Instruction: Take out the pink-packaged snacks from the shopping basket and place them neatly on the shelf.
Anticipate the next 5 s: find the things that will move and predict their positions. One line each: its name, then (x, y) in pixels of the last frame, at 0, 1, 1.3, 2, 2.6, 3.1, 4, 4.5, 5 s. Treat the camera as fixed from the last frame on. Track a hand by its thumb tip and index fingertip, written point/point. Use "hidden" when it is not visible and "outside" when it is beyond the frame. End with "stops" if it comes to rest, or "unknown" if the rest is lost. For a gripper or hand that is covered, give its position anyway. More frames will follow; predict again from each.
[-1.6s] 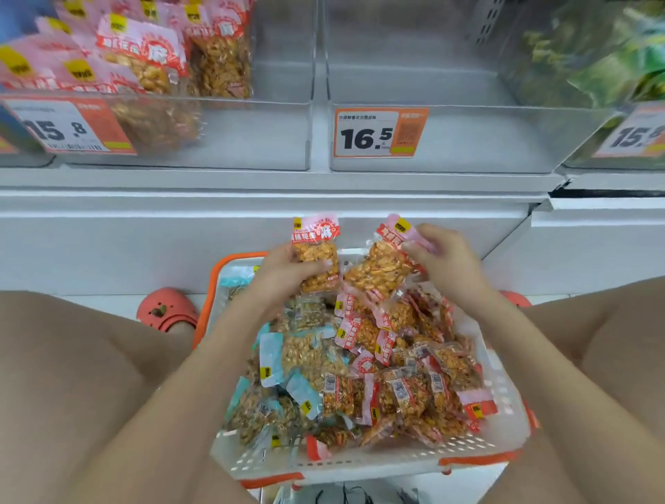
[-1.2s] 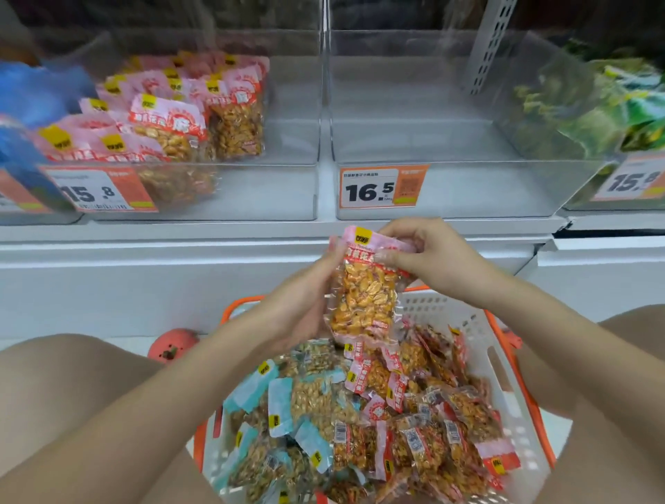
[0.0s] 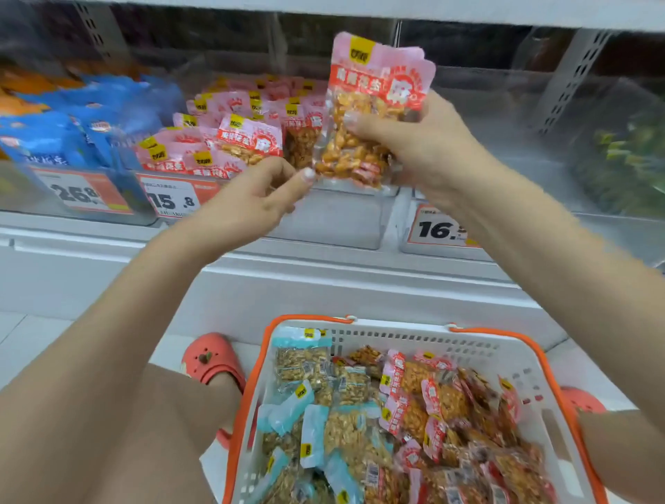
pink peanut packet: (369, 114) (308, 157) (309, 155) (307, 162) stops
pair of pink peanut packets: hidden hidden hidden hidden (407, 376) (412, 378) (343, 369) (441, 274) (427, 269)
left hand: (312, 170)/(304, 193) (300, 228)/(284, 197) (302, 226)/(285, 196) (312, 239)/(304, 210) (382, 422)/(384, 405) (405, 426)/(403, 367) (368, 387)/(346, 364) (426, 234)/(450, 251) (456, 300)/(434, 255)
right hand: (339, 125)/(355, 103) (297, 178)/(324, 152) (301, 167)/(332, 140) (348, 134)/(340, 113) (430, 419)/(436, 376) (444, 387)/(445, 365) (401, 382)/(419, 365) (453, 257)/(449, 246) (437, 246)/(440, 231)

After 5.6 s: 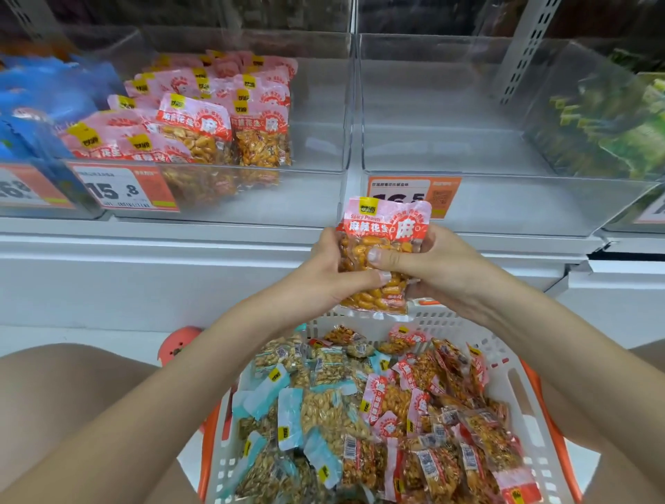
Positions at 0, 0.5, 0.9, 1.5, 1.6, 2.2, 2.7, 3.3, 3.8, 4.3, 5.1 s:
pair of pink peanut packets: (380, 253) (268, 112) (263, 154) (254, 157) (254, 157) (250, 161) (250, 164) (248, 162) (250, 163) (252, 144) (245, 168)
left hand: (394, 272)/(367, 235) (276, 229)/(260, 208) (283, 228)/(257, 205) (287, 231)/(253, 199) (287, 231)/(253, 197) (286, 237)/(255, 204) (287, 237)/(256, 205) (292, 235)/(257, 203) (291, 238)/(255, 203) (291, 239)/(257, 206) (312, 279)/(296, 247)
right hand: (366, 259)/(361, 237) (231, 112)/(258, 96) (237, 155)/(251, 141) (246, 183)/(272, 191) (247, 184)/(270, 192) (258, 172)/(273, 177) (261, 163)/(271, 168) (253, 152)/(268, 157) (258, 165)/(279, 172) (256, 148)/(280, 143) (319, 214)/(322, 210)

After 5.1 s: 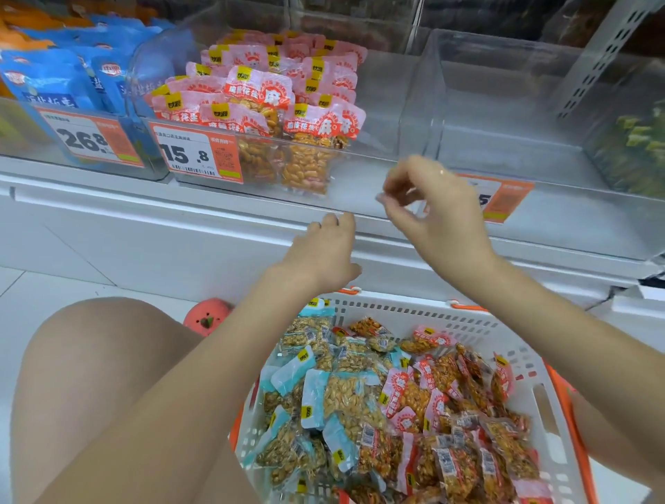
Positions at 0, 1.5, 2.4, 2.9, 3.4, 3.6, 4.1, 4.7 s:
pair of pink peanut packets: hidden (386, 352) (399, 231) (372, 199) (360, 175) (348, 139) (307, 82) (309, 107)
left hand: (359, 266)/(347, 233) (395, 359)/(387, 344) (422, 250)/(413, 233) (386, 208)/(375, 186) (369, 192)/(362, 158) (372, 156)/(327, 131) (307, 186)/(292, 163) (313, 163)/(295, 132)
right hand: (388, 201)/(391, 198) (441, 369)/(420, 356) (411, 221)/(409, 212) (378, 189)/(369, 181) (347, 174)/(376, 149) (333, 143)/(338, 123) (289, 89)/(310, 65) (290, 141)/(312, 134)

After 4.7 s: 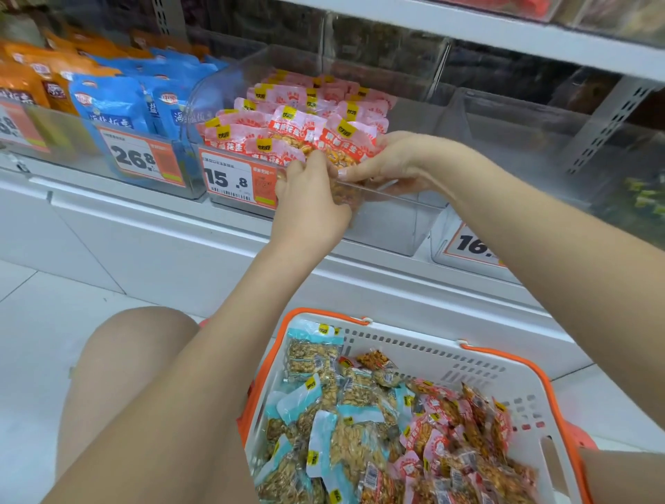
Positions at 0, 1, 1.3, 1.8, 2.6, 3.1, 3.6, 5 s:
pair of pink peanut packets: (346, 149) (352, 159) (347, 161) (348, 162) (357, 162) (362, 169) (343, 165) (341, 156)
left hand: (347, 200)/(332, 170) (330, 152)/(331, 149) (335, 155)/(323, 153) (338, 157)/(333, 136) (343, 164)/(346, 143) (359, 176)/(357, 165) (335, 173)/(331, 154) (306, 152)/(322, 125)
right hand: (326, 177)/(344, 171) (334, 127)/(346, 116) (361, 152)/(359, 134) (364, 160)/(361, 151) (367, 172)/(387, 159) (370, 173)/(370, 165) (354, 173)/(372, 166) (353, 180)/(376, 158)

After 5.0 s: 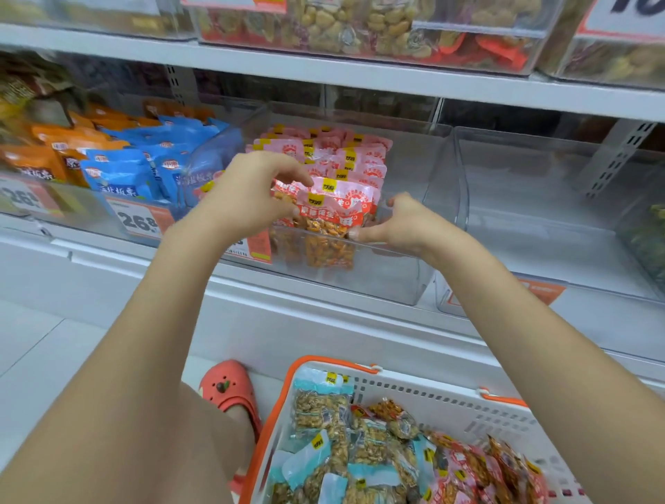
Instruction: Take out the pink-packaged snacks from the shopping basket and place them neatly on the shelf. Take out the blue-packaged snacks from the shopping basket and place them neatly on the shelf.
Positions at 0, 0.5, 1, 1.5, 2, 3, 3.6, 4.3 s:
pair of blue peanut packets: hidden hidden hidden hidden (363, 414) (383, 436) (432, 415) (452, 409)
left hand: (297, 210)/(311, 182) (279, 232)/(303, 199) (384, 452)/(395, 440) (385, 473)/(380, 455) (355, 392)/(352, 386) (367, 397)/(389, 410) (452, 442)/(451, 415) (451, 426)/(423, 384)
right hand: (347, 231)/(372, 205) (388, 218)/(404, 174) (465, 496)/(468, 450) (414, 503)/(414, 470) (375, 482)/(374, 465) (442, 492)/(395, 466) (456, 472)/(433, 415) (454, 419)/(490, 390)

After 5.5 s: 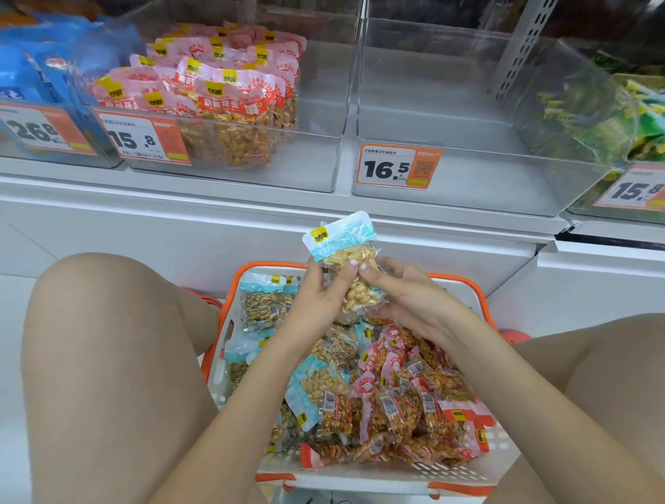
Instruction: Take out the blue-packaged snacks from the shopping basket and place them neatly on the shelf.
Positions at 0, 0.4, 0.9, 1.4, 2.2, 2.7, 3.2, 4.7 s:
pair of blue peanut packets: (348, 263) (377, 229) (439, 58) (389, 84) (383, 84) (384, 91) stops
blue peanut packet: hidden hidden hidden hidden hidden hidden (286, 330) (346, 257)
blue peanut packet: hidden hidden hidden hidden hidden (338, 310) (338, 310) (406, 223)
left hand: (354, 257)/(347, 250) (382, 236)/(362, 205) (364, 146)/(354, 65) (373, 141)/(364, 116) (365, 138)/(357, 122) (325, 217)/(329, 212) (295, 351)/(281, 320) (327, 210)/(356, 228)
right hand: (356, 270)/(346, 263) (365, 269)/(361, 235) (426, 83)/(428, 72) (379, 106)/(385, 89) (372, 106)/(397, 84) (412, 167)/(423, 154) (312, 353)/(324, 316) (406, 218)/(419, 209)

